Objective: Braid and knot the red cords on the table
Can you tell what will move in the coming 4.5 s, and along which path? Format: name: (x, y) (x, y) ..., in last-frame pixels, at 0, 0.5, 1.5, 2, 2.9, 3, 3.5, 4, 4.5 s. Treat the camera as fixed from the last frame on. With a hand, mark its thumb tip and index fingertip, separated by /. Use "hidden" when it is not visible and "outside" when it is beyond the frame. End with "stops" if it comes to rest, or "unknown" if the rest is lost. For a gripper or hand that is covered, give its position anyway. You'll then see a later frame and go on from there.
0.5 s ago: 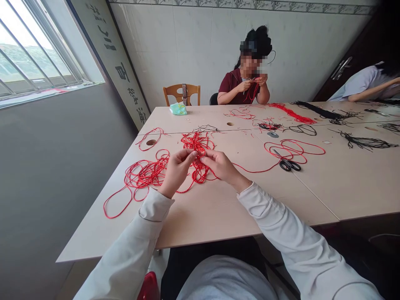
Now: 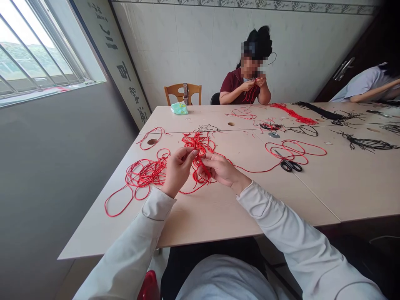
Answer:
partly braided red cord: (199, 164) (201, 164) (201, 165) (202, 167) (205, 167) stops
left hand: (199, 152)/(198, 154) (203, 154)/(203, 157) (200, 154)/(199, 161) (204, 158)/(198, 167) (206, 159)/(201, 168) (209, 161)/(201, 170) (210, 163)/(200, 171) (212, 163)/(203, 171) (209, 161)/(205, 168)
right hand: (200, 159)/(197, 159) (205, 151)/(202, 150) (205, 155)/(204, 155) (205, 160)/(201, 155) (219, 141)/(220, 144) (220, 140)/(222, 143) (222, 139)/(223, 142) stops

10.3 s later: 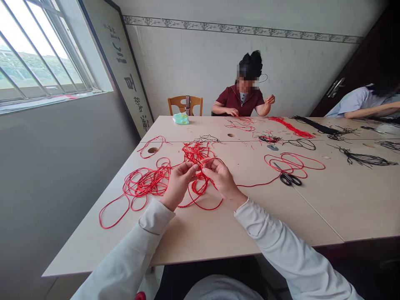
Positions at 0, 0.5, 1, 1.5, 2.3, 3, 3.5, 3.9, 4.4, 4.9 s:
left hand: (200, 166)/(197, 169) (201, 167)/(200, 170) (201, 167)/(201, 169) (206, 174)/(201, 168) (206, 175)/(202, 171) (203, 173)/(201, 170) (204, 174)/(201, 170) (204, 173)/(201, 169) stops
right hand: (203, 169)/(203, 163) (206, 165)/(204, 165) (206, 164)/(205, 165) (206, 164)/(205, 165) (206, 163)/(207, 166) (210, 161)/(209, 162) (209, 162)/(208, 164) (204, 169)/(205, 167) stops

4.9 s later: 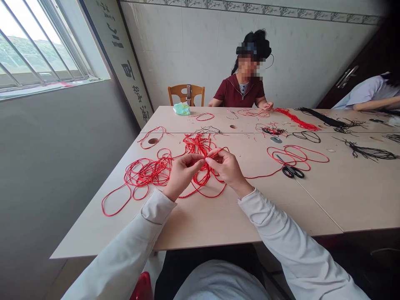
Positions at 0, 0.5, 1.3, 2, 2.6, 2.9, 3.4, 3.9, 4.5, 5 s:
partly braided red cord: (205, 169) (204, 169) (207, 171) (216, 174) (204, 171) (204, 169) (203, 171) (202, 167) (195, 172) (202, 170)
left hand: (207, 161)/(205, 160) (207, 159)/(205, 160) (209, 161)/(206, 164) (217, 169)/(212, 173) (205, 162)/(200, 167) (205, 161)/(204, 166) (205, 164)/(203, 164) (203, 157)/(199, 161) (193, 151)/(190, 155) (205, 164)/(201, 167)
right hand: (205, 160)/(208, 159) (207, 155)/(208, 157) (220, 144)/(215, 152) (250, 129)/(242, 153) (243, 133)/(242, 143) (207, 159)/(206, 160) (208, 157)/(211, 162) (210, 155)/(208, 156) (194, 173)/(194, 176) (203, 160)/(203, 165)

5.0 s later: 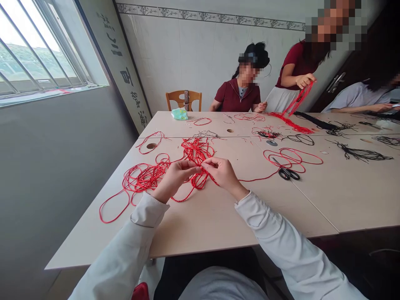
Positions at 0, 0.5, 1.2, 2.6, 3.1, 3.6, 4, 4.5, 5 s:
left hand: (203, 168)/(200, 171) (201, 170)/(198, 176) (200, 169)/(197, 172) (203, 171)/(197, 168) (197, 161)/(196, 165) (183, 152)/(186, 159) (191, 155)/(196, 162) (185, 153)/(186, 160) (197, 161)/(195, 171)
right hand: (201, 164)/(201, 168) (203, 168)/(208, 171) (205, 168)/(202, 168) (204, 168)/(206, 170) (201, 165)/(201, 167) (212, 169)/(211, 171) (199, 166)/(198, 164) (198, 170)/(202, 173) (200, 168)/(201, 172)

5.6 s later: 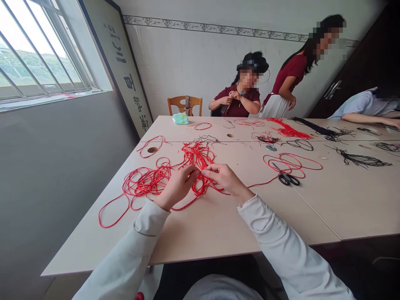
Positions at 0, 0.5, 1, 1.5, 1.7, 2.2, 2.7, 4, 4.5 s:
partly braided red cord: (201, 178) (201, 177) (201, 176) (200, 178) (199, 179) (201, 180) (201, 177) (214, 164) (208, 167)
left hand: (199, 172)/(200, 176) (198, 166)/(197, 173) (202, 167)/(200, 170) (199, 168)/(198, 170) (195, 166)/(200, 172) (200, 171)/(201, 177) (199, 169)/(195, 176) (214, 152)/(210, 160) (206, 154)/(207, 160)
right hand: (202, 172)/(202, 176) (208, 165)/(207, 167) (202, 169)/(201, 170) (197, 173)/(209, 181) (201, 171)/(207, 178) (199, 180)/(201, 183) (202, 172)/(202, 175) (217, 153)/(217, 159) (212, 156)/(211, 157)

